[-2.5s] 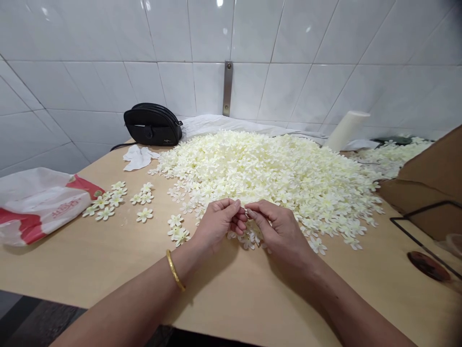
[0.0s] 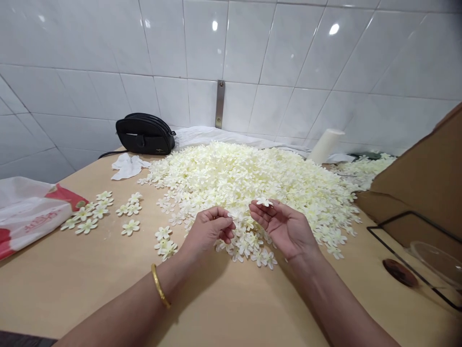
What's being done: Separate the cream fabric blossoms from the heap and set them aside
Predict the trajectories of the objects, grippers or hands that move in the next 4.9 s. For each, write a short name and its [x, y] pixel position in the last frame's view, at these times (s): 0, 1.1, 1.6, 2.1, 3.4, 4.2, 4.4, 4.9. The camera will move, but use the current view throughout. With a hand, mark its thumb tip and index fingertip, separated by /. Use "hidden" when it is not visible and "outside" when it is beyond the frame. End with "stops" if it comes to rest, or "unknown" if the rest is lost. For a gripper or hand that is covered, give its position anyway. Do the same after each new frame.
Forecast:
cream fabric blossom stack: [264, 202] [239, 218] [238, 217] [233, 219] [234, 222] [239, 226] stops
left hand: [235, 220]/[229, 222] [243, 223]/[238, 223] [239, 219]/[231, 225] [237, 219]/[232, 223] [236, 226]/[240, 230] [241, 225]/[240, 230] [242, 224]/[238, 229] [238, 224]/[234, 229]
right hand: [270, 204]/[271, 204] [243, 214]/[252, 232] [245, 215]/[244, 219] [242, 223]/[232, 224] [242, 225]/[235, 239] [243, 223]/[237, 234] stops

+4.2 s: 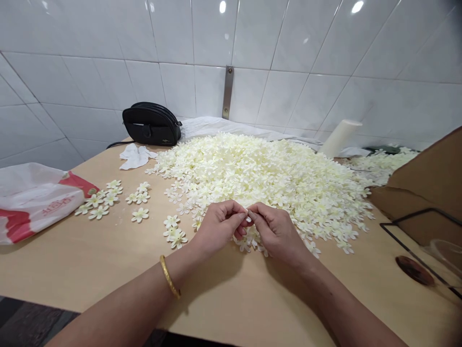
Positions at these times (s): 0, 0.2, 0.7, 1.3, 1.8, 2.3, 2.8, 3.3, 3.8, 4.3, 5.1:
cream fabric blossom stack: [248, 217] [248, 217] [246, 216] [261, 202] [282, 191] [262, 197] [258, 196] [267, 203] [247, 201] [250, 207] [247, 207]
left hand: [250, 216]/[249, 220] [252, 214]/[247, 220] [247, 215]/[243, 219] [237, 214]/[237, 216] [227, 196]/[226, 198] [232, 194]/[231, 199] [238, 201]/[237, 209] [266, 225]/[269, 209] [246, 207]/[243, 207] [248, 210]/[248, 203] [250, 207]/[241, 211]
right hand: [252, 214]/[245, 224] [251, 214]/[246, 224] [251, 215]/[246, 225] [264, 199]/[262, 208] [283, 190]/[279, 200] [273, 207]/[262, 205] [265, 197]/[258, 198] [281, 187]/[259, 192] [264, 199]/[250, 191] [252, 211]/[247, 209] [257, 209]/[255, 204]

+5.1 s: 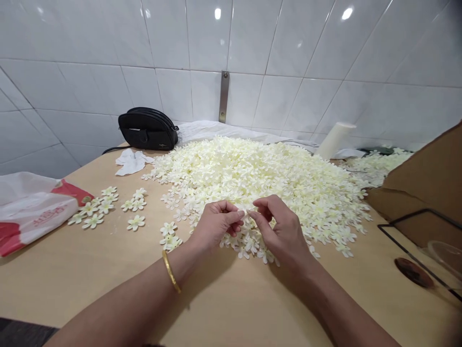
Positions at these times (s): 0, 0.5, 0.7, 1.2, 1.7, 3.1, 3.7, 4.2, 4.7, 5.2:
cream fabric blossom stack: [244, 213] [246, 214] [245, 211] [248, 213] [251, 217] [273, 201] [250, 206] [251, 212] [245, 210] [246, 208]
left hand: [247, 213]/[239, 217] [250, 216]/[248, 219] [250, 212]/[248, 217] [252, 215]/[250, 221] [252, 219]/[257, 226] [241, 211]/[239, 215] [246, 212]/[244, 216] [247, 217]/[245, 221] [249, 214]/[242, 214] [250, 216]/[243, 219]
right hand: [254, 215]/[252, 209] [252, 218]/[243, 223] [253, 217]/[242, 218] [255, 214]/[246, 215] [260, 220]/[247, 221] [277, 197]/[273, 202] [262, 210]/[252, 207] [258, 210]/[256, 217] [255, 212]/[248, 219] [256, 216]/[249, 206]

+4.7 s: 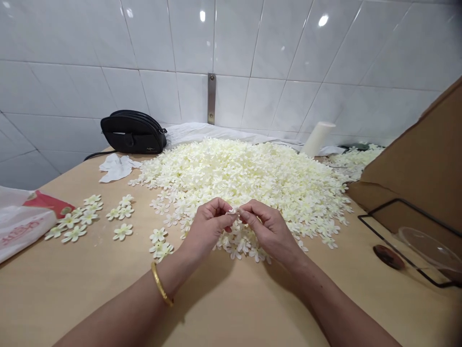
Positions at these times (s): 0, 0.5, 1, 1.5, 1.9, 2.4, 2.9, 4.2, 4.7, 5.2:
left hand: [239, 215]/[232, 215] [239, 217]/[233, 220] [231, 217]/[233, 224] [233, 219]/[237, 231] [240, 216]/[241, 217] [232, 209]/[233, 215] [226, 206]/[225, 214] [239, 213]/[237, 220] [239, 214]/[240, 215] [235, 214]/[236, 216]
right hand: [244, 212]/[238, 221] [246, 217]/[239, 207] [252, 213]/[249, 211] [246, 215]/[244, 220] [248, 214]/[247, 219] [250, 211]/[248, 217] [249, 211]/[241, 211] [241, 218]/[227, 213] [243, 216]/[234, 211] [245, 212]/[243, 215]

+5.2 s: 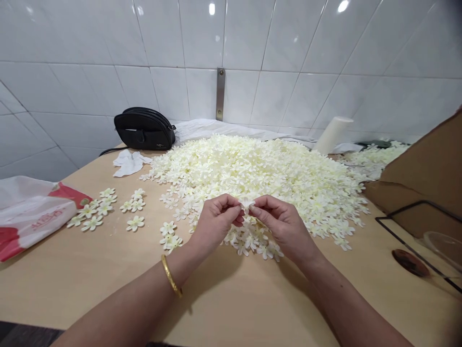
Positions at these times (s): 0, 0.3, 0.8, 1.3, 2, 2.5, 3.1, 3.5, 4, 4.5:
left hand: [243, 210]/[244, 212] [249, 212]/[247, 214] [242, 204]/[238, 210] [247, 210]/[245, 214] [246, 213]/[245, 218] [234, 211]/[236, 214] [218, 193]/[219, 194] [175, 235]/[180, 239] [195, 270]/[199, 268] [186, 237]/[190, 244]
right hand: [254, 208]/[251, 211] [256, 207]/[257, 217] [259, 205]/[252, 206] [252, 212]/[240, 210] [250, 213]/[240, 212] [262, 203]/[257, 207] [252, 205]/[247, 198] [255, 207]/[250, 203] [244, 220]/[239, 217] [245, 263]/[233, 259]

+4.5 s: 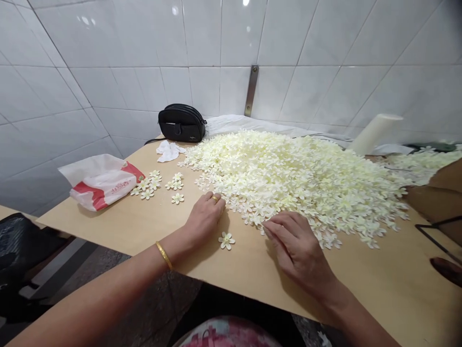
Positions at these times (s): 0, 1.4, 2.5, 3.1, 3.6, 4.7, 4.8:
layered cream fabric blossom: [222, 200] [273, 248] [263, 258] [270, 265] [269, 256] [292, 273] [291, 272]
left hand: [220, 211]/[223, 217] [264, 281]/[282, 255] [263, 293]/[281, 278] [264, 284]/[274, 278] [266, 262]/[272, 260] [287, 265]/[288, 273] [287, 262]/[285, 269]
right hand: [272, 234]/[261, 229] [274, 275]/[257, 259] [285, 291]/[264, 262] [278, 280]/[263, 264] [275, 261]/[266, 261] [305, 261]/[291, 272] [302, 266]/[285, 264]

